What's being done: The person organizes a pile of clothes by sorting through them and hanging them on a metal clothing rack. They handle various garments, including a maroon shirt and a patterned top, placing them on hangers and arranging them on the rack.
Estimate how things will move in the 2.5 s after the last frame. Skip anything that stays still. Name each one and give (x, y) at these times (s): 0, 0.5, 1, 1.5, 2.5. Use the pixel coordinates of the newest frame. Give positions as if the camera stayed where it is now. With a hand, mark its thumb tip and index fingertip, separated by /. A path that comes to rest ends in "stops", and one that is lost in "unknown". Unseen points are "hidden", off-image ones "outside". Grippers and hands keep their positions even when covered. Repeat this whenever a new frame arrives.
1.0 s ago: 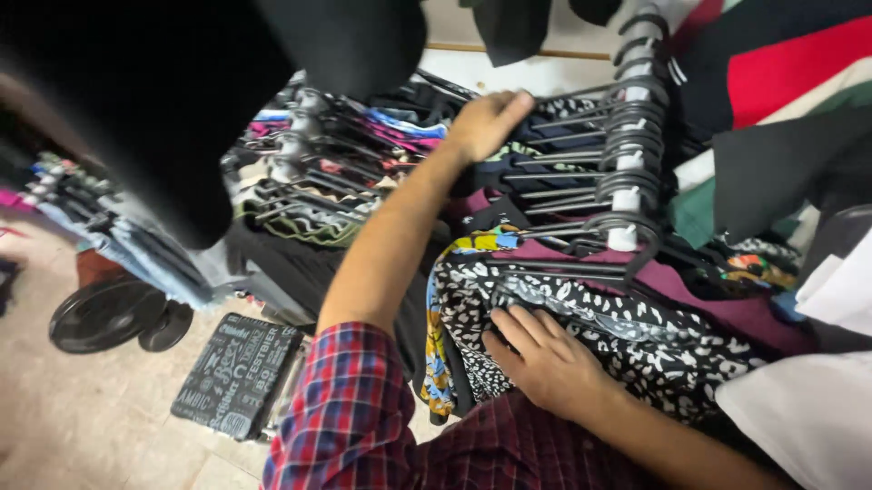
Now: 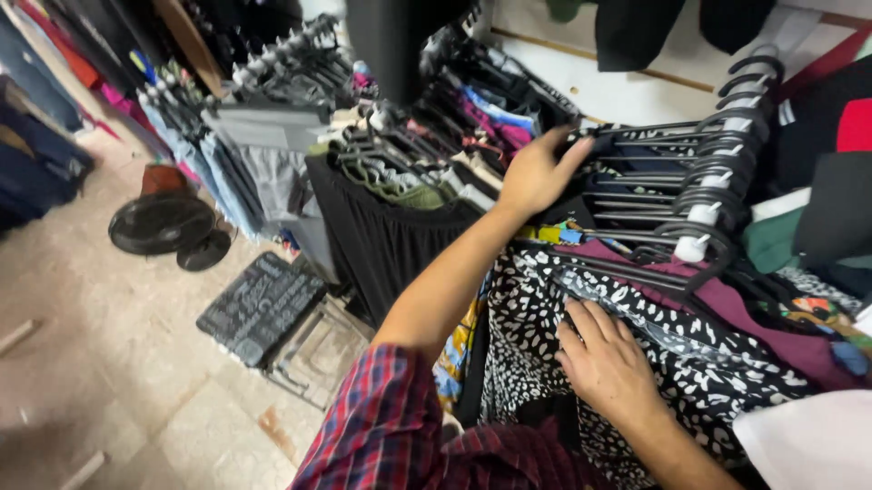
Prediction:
left hand: (585, 146)/(574, 138) (561, 227)/(564, 191) (390, 177)/(373, 121) (397, 139)/(404, 110) (387, 149)/(394, 119)
right hand: (562, 360)/(562, 330) (523, 346)/(532, 319) (425, 195)/(431, 135) (434, 183)/(454, 133) (422, 189)/(442, 132)

